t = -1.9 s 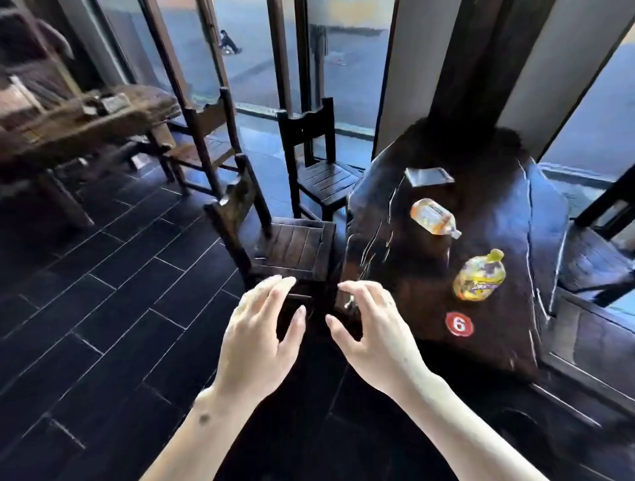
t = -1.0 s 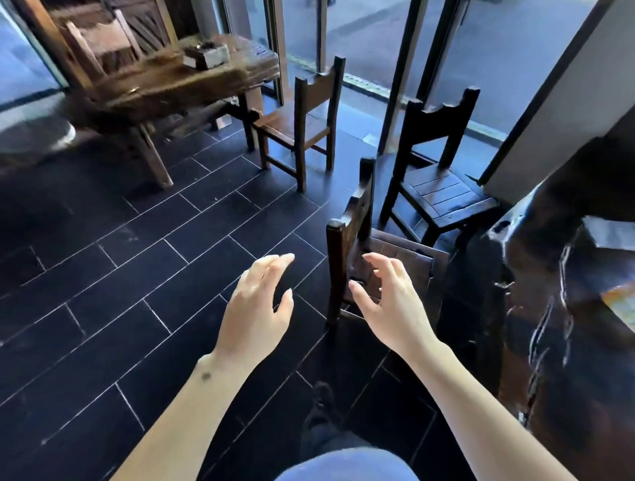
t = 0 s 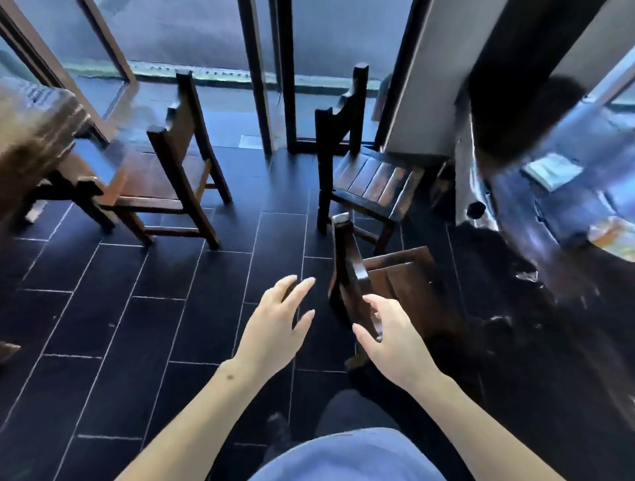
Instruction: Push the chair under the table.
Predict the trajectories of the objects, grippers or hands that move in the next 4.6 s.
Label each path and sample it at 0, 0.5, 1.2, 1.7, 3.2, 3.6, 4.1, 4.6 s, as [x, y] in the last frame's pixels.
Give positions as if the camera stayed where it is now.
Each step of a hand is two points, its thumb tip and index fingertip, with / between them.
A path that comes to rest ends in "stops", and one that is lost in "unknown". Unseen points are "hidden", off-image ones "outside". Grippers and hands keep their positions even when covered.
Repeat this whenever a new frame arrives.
wooden chair with slatted seat: [382, 290] [382, 290] [382, 290] [382, 290] [392, 292] [399, 282] [413, 270] [423, 262]
left hand: [309, 313]/[308, 280] [356, 244]/[367, 215] [377, 235]/[403, 227] [365, 265]/[393, 257] [358, 266]/[374, 267] [366, 252]/[377, 249] [384, 241]/[393, 237] [392, 234]/[401, 232]
right hand: [358, 324]/[365, 295] [377, 271]/[391, 257] [380, 262]/[405, 262] [363, 284]/[396, 282] [361, 284]/[376, 290] [369, 268]/[383, 275] [387, 255]/[399, 262] [393, 248]/[406, 255]

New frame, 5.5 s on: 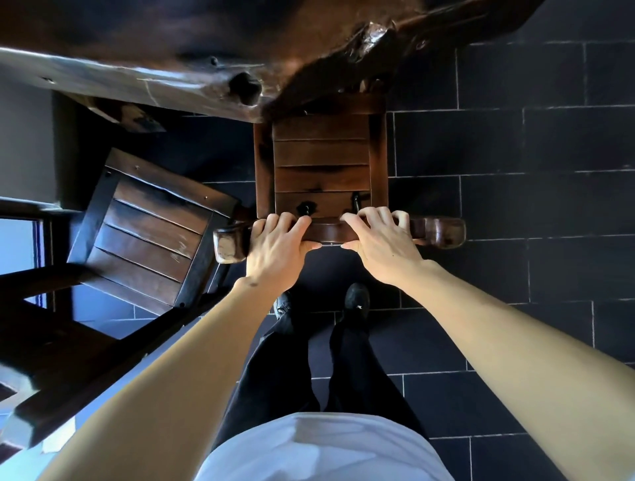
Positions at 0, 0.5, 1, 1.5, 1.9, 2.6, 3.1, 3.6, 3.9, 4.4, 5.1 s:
wooden chair with slatted seat: [322, 178] [321, 170] [320, 170] [320, 170] [322, 171] [338, 175] stops
left hand: [314, 239]/[303, 223] [313, 229]/[304, 209] [312, 229]/[301, 210] [312, 228]/[301, 210] [316, 230]/[305, 212] [290, 293]/[280, 250] outside/[174, 457] outside outside outside outside
right hand: [348, 243]/[348, 217] [343, 233]/[345, 207] [346, 234]/[346, 208] [349, 231]/[346, 208] [353, 235]/[349, 209] [316, 289]/[334, 243] outside/[256, 448] outside outside outside outside

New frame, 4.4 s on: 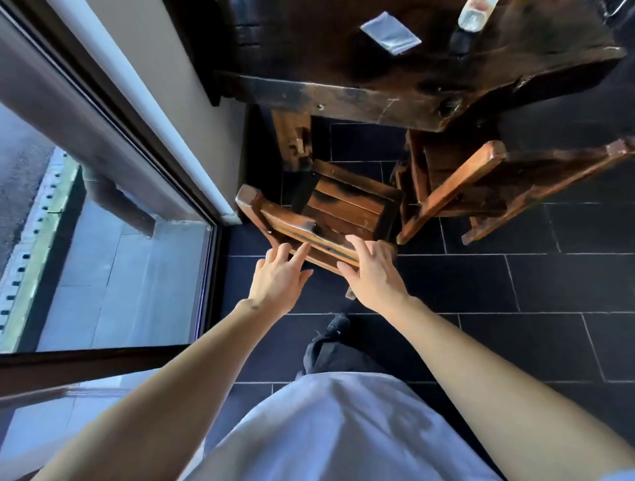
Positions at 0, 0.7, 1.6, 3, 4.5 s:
wooden chair with dark-framed slatted seat: [332, 218] [332, 218] [334, 223] [350, 198] [350, 183]
left hand: [308, 270]/[304, 243] [315, 238]/[323, 215] [300, 230]/[313, 214] [353, 196]/[354, 185] [356, 166]/[357, 155]
right hand: [342, 264]/[349, 238] [327, 237]/[337, 221] [326, 241]/[334, 229] [378, 200]/[377, 187] [381, 170]/[379, 158]

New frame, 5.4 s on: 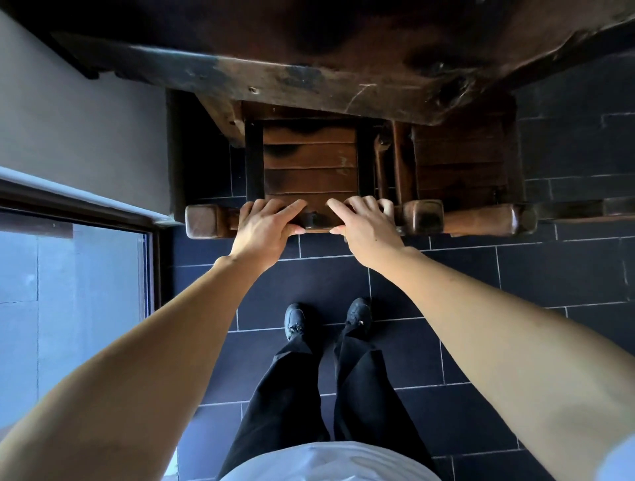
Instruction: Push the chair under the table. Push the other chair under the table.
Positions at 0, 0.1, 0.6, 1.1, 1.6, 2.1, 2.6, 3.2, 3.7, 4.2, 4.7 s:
wooden chair with dark-framed slatted seat: [312, 177] [311, 176] [311, 178] [302, 165] [302, 165] [302, 165] [302, 165] hidden hidden hidden hidden
left hand: [299, 224]/[300, 201] [299, 224]/[299, 201] [300, 226]/[302, 202] [419, 256]/[420, 209] outside outside outside outside outside outside outside
right hand: [339, 224]/[333, 200] [339, 225]/[333, 200] [338, 228]/[336, 204] [443, 274]/[461, 242] outside outside outside outside outside outside outside

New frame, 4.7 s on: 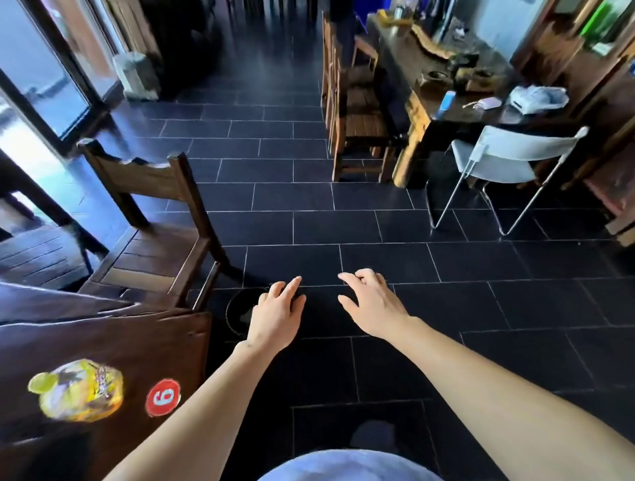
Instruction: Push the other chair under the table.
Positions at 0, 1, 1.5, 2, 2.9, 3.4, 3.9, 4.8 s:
wooden chair with one pale seat slat: [154, 243] [154, 243] [154, 243] [154, 243] [154, 243] [154, 243] [154, 243] [146, 224]
left hand: [301, 297]/[296, 277] [250, 139]/[236, 136] [205, 119]/[188, 121] [163, 118]/[144, 124] [128, 140]/[110, 148] [134, 143]/[124, 153] [140, 146]/[129, 155] [149, 163]/[139, 172]
right hand: [343, 295]/[343, 274] [272, 125]/[268, 122] [217, 106]/[210, 104] [157, 106]/[144, 108] [110, 134]/[97, 142] [119, 146]/[112, 156] [123, 147]/[117, 158] [132, 160]/[126, 169]

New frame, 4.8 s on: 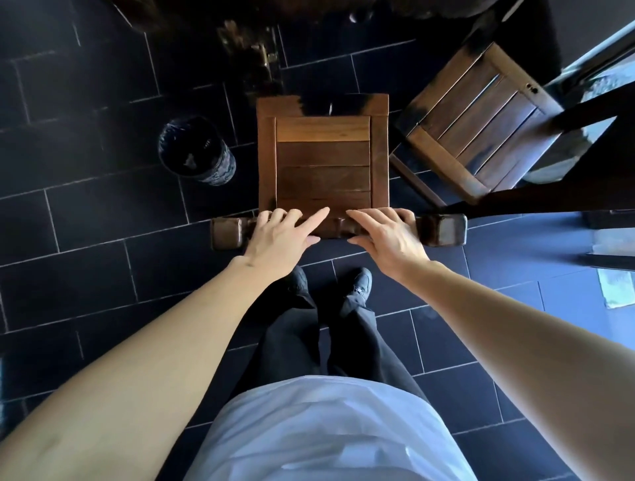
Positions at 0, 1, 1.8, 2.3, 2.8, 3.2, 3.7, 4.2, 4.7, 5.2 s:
wooden chair with one pale seat slat: [323, 178] [324, 176] [327, 166] [329, 158] [328, 156] [330, 152] [331, 149] [325, 128] stops
left hand: [314, 235]/[321, 206] [318, 233]/[311, 212] [333, 217]/[327, 195] [333, 207]/[329, 183] [330, 206]/[330, 181] [336, 199]/[333, 178] [346, 191]/[342, 172] [330, 162]/[328, 142] stops
right hand: [352, 236]/[352, 211] [361, 230]/[354, 211] [375, 207]/[369, 190] [378, 195]/[371, 177] [379, 192]/[372, 175] [380, 190]/[374, 171] [392, 184]/[382, 165] [375, 155]/[366, 137] [377, 152]/[367, 135] [379, 151]/[368, 134]

